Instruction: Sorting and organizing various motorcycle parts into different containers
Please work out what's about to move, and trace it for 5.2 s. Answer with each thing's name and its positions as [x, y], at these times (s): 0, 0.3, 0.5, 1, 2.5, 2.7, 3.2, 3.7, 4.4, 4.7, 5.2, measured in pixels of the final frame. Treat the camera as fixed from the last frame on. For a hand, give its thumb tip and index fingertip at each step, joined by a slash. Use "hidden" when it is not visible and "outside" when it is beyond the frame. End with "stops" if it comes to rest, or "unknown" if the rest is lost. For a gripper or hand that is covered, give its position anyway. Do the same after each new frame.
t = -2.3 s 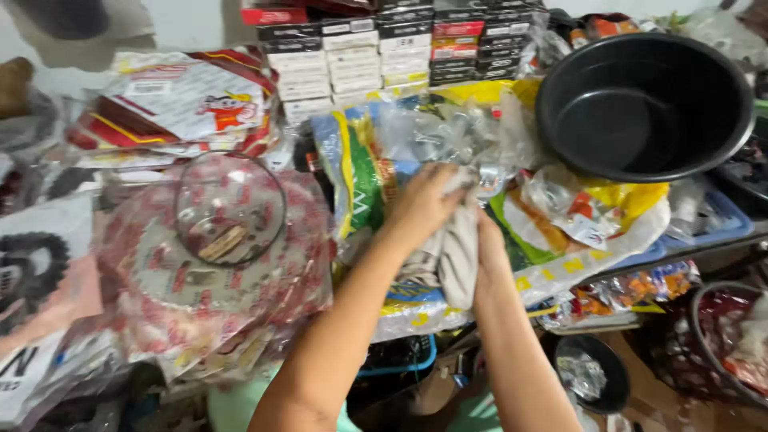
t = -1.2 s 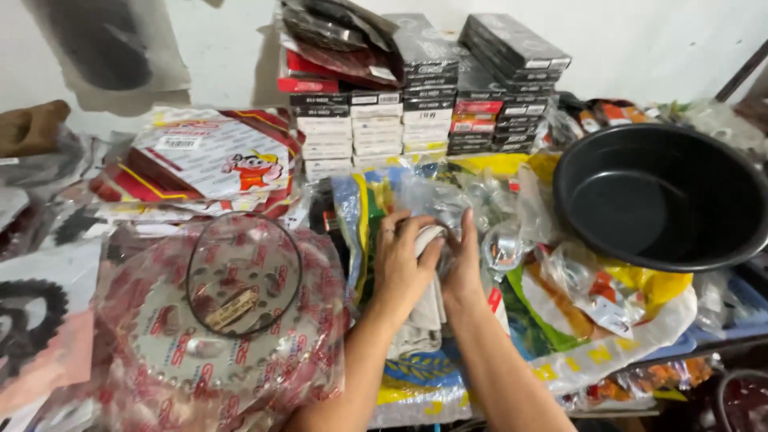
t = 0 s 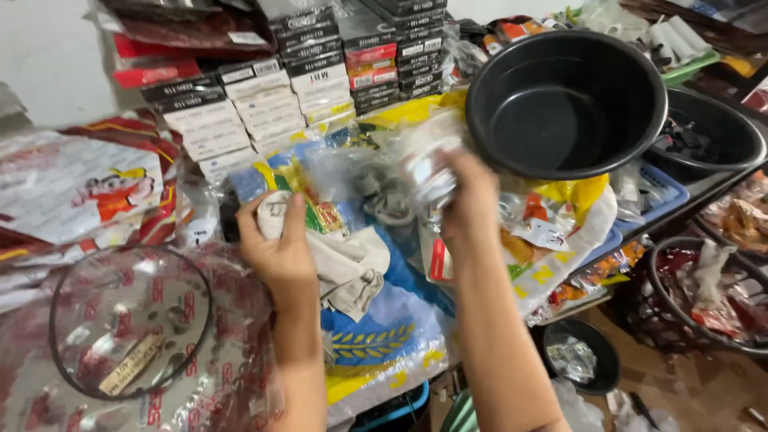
off-white wiping cloth: [336, 262] [330, 268] [338, 269] [357, 232] [386, 263] [375, 253] [384, 195] [400, 194] [375, 251] [371, 252] [379, 251]
small bagged metal part: [430, 174] [468, 162] [493, 154] [493, 154] [493, 154] [493, 154] [493, 154] [493, 154] [493, 154] [493, 154] hidden
bagged metal ring with red label: [390, 204] [390, 204] [379, 210] [387, 181] [398, 189] [376, 180] [395, 183] [412, 177] [417, 188] [502, 136] [502, 160]
left hand: [308, 196]/[278, 196] [317, 203]/[282, 192] [324, 206]/[292, 190] [366, 177]/[335, 154] [408, 209]/[378, 175] [375, 199]/[354, 180] [394, 200]/[387, 168] [401, 202]/[405, 169] [369, 194]/[367, 176] [361, 203]/[363, 184] [374, 194]/[369, 178]
right hand: [440, 148]/[441, 153] [474, 128]/[468, 139] [391, 200]/[382, 192] [397, 182]/[399, 181] [410, 168]/[401, 173] [379, 181]/[405, 156] [414, 167]/[405, 188] [441, 164]/[390, 180] [450, 150]/[438, 155] [471, 143]/[537, 136] [406, 198]/[424, 171]

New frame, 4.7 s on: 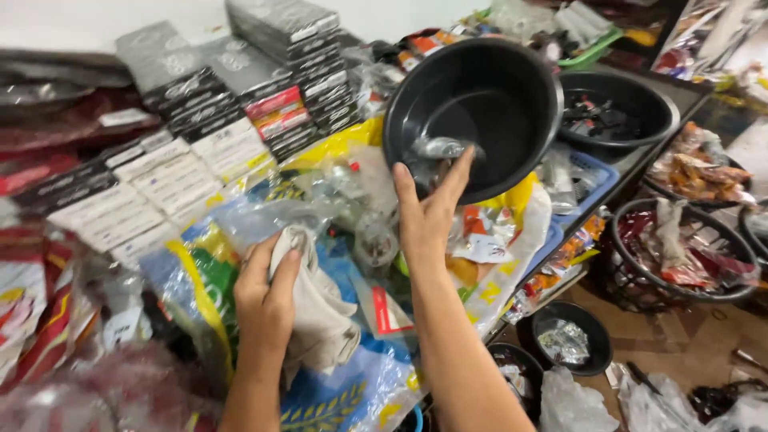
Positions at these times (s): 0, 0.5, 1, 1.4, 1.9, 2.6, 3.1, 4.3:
off-white wiping cloth: [314, 310] [324, 305] [313, 310] [285, 314] [285, 328] [312, 327] [315, 337] [314, 342]
bagged metal ring with red label: [442, 149] [448, 172] stops
large cloudy parts bag with white sticker: [377, 180] [377, 180] [390, 168] [323, 204] [276, 260] [333, 236] [307, 210] [346, 249]
left hand: [294, 259]/[294, 237] [306, 247]/[298, 230] [293, 246]/[286, 229] [254, 254]/[231, 224] [250, 248]/[232, 227] [292, 246]/[286, 220] [320, 254]/[303, 239] [314, 281]/[293, 240]
right hand: [398, 172]/[466, 151] [358, 231]/[370, 201] [397, 184]/[407, 189] [368, 196]/[364, 198] [277, 280]/[270, 257] [360, 209]/[350, 212] [359, 180]/[362, 160] [352, 230]/[354, 249]

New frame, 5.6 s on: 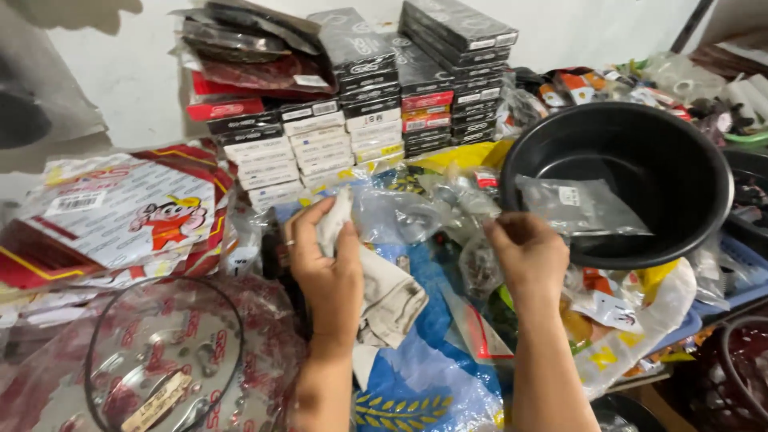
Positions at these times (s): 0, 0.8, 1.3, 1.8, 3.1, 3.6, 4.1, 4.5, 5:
off-white wiping cloth: [378, 288] [393, 294] [409, 327] [436, 333] [420, 340] [420, 315] [406, 307] [401, 310] [410, 305]
bagged chrome bearing with red label: [482, 258] [459, 264] [437, 257] [445, 241] [438, 257] [417, 236] [415, 234] [412, 237] [436, 251]
left hand: [353, 225]/[336, 200] [395, 240]/[387, 209] [411, 258]/[410, 228] [463, 283]/[478, 272] [444, 268]/[424, 243] [430, 249]/[404, 228] [404, 244]/[399, 224] [394, 241]/[386, 222] [415, 257]/[420, 241]
right hand: [487, 230]/[502, 224] [476, 252]/[475, 226] [455, 245]/[440, 248] [476, 229]/[451, 232] [479, 228]/[456, 223] [443, 239]/[439, 217] [419, 250]/[410, 237] [446, 236]/[433, 236] [441, 250]/[431, 252]

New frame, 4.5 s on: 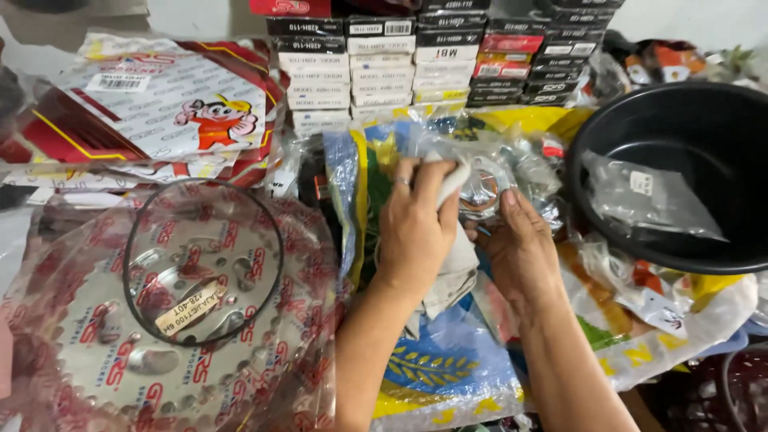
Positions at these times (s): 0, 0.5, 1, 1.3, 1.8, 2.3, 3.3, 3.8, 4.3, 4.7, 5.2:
off-white wiping cloth: [450, 264] [462, 260] [449, 267] [459, 273] [454, 259] [468, 279] [438, 243] [436, 242] [458, 252] [413, 268] [430, 292]
bagged chrome bearing with red label: [480, 190] [494, 210] [509, 187] [556, 187] [652, 217] stops
bagged white ring part: [602, 264] [602, 264] [602, 264] [604, 264] [606, 263] [608, 262] [483, 178] [471, 177] [503, 177] [490, 206] [485, 207]
left hand: [457, 190]/[455, 167] [477, 212]/[490, 196] [465, 195]/[463, 177] [485, 214]/[487, 198] [473, 196]/[470, 175] [496, 225]/[497, 203] [447, 220]/[454, 195] [443, 175]/[440, 154] [466, 200]/[473, 173] [420, 182]/[394, 172] [478, 215]/[452, 206]
right hand: [510, 197]/[495, 194] [494, 211]/[481, 211] [561, 188]/[549, 194] [620, 194]/[606, 199] [584, 250]/[599, 248] [598, 248]/[609, 251] [479, 186]/[462, 176] [476, 180]/[445, 184] [484, 186]/[471, 187] [531, 197]/[509, 185] [550, 174]/[501, 179]

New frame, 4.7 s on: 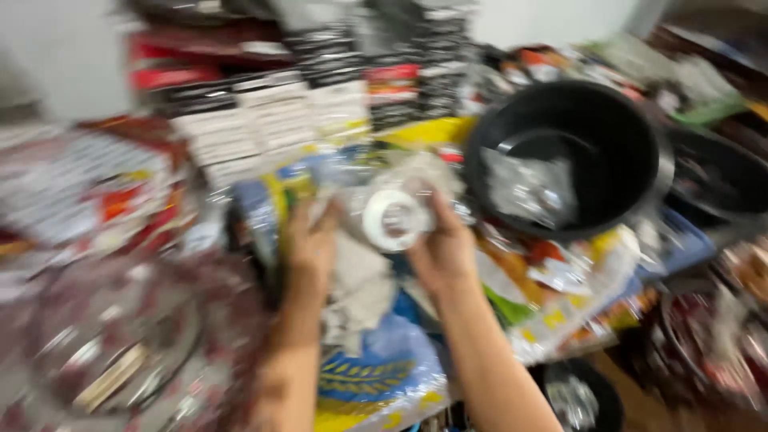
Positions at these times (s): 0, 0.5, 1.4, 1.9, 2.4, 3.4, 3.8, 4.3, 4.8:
off-white wiping cloth: [354, 282] [365, 301] [363, 278] [368, 276] [385, 284] [373, 293] [375, 282] [357, 263] [360, 268]
bagged white ring part: [398, 210] [395, 210] [398, 199] [396, 203] [381, 179] [435, 182] [600, 122] [574, 177] [574, 177]
metal ring in long cloudy bag: [360, 168] [360, 168] [360, 168] [360, 168] [360, 168] [360, 168] [360, 168] [376, 188] [367, 174]
left hand: [342, 200]/[318, 195] [391, 220]/[371, 216] [365, 213]/[358, 189] [373, 216]/[371, 188] [409, 244]/[416, 224] [392, 259]/[405, 238] [381, 227]/[386, 210] [346, 201]/[335, 182] [346, 200]/[337, 177]
right hand: [440, 193]/[421, 186] [441, 171]/[413, 182] [425, 198]/[391, 205] [418, 196]/[392, 213] [429, 185]/[391, 203] [437, 185]/[442, 184] [557, 109]/[619, 72] [396, 209]/[403, 187] [388, 195]/[384, 182]

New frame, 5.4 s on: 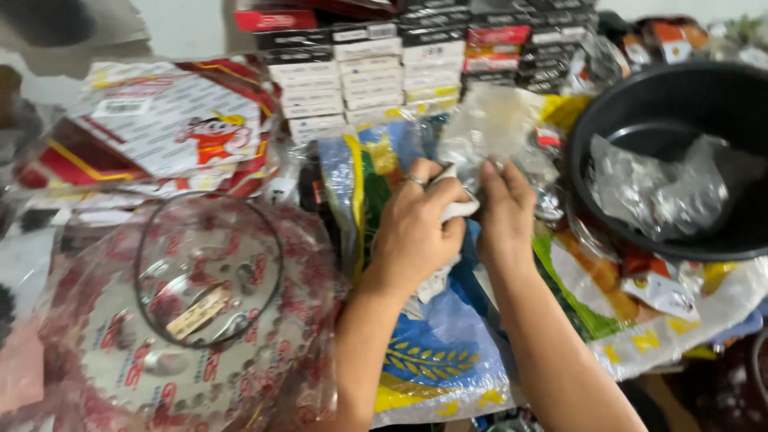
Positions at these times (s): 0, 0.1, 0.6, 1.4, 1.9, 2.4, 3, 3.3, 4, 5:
off-white wiping cloth: [438, 258] [432, 258] [434, 260] [444, 266] [433, 272] [456, 274] [465, 294] [456, 283] [427, 330] [391, 355]
metal ring in long cloudy bag: [486, 138] [486, 136] [483, 135] [456, 134] [472, 142] [466, 152] [696, 198] hidden hidden hidden
carded part in white-orange packet: [658, 290] [658, 290] [658, 290] [658, 290] [658, 290] [658, 290] [658, 290] [635, 285] [587, 365] [518, 359]
left hand: [453, 212]/[465, 202] [448, 207]/[456, 195] [453, 211]/[463, 205] [456, 191]/[434, 172] [441, 197]/[432, 176] [468, 238]/[477, 217] [482, 249]/[491, 228] [477, 252]/[483, 234] [451, 399]/[462, 363] [404, 384]/[394, 351]
right hand: [491, 167]/[487, 161] [498, 169]/[491, 166] [496, 161]/[491, 156] [478, 163]/[490, 142] [495, 157]/[462, 163] [486, 170]/[466, 174] outside [635, 297]/[650, 275] [577, 407]/[609, 370] [564, 367]/[559, 335]

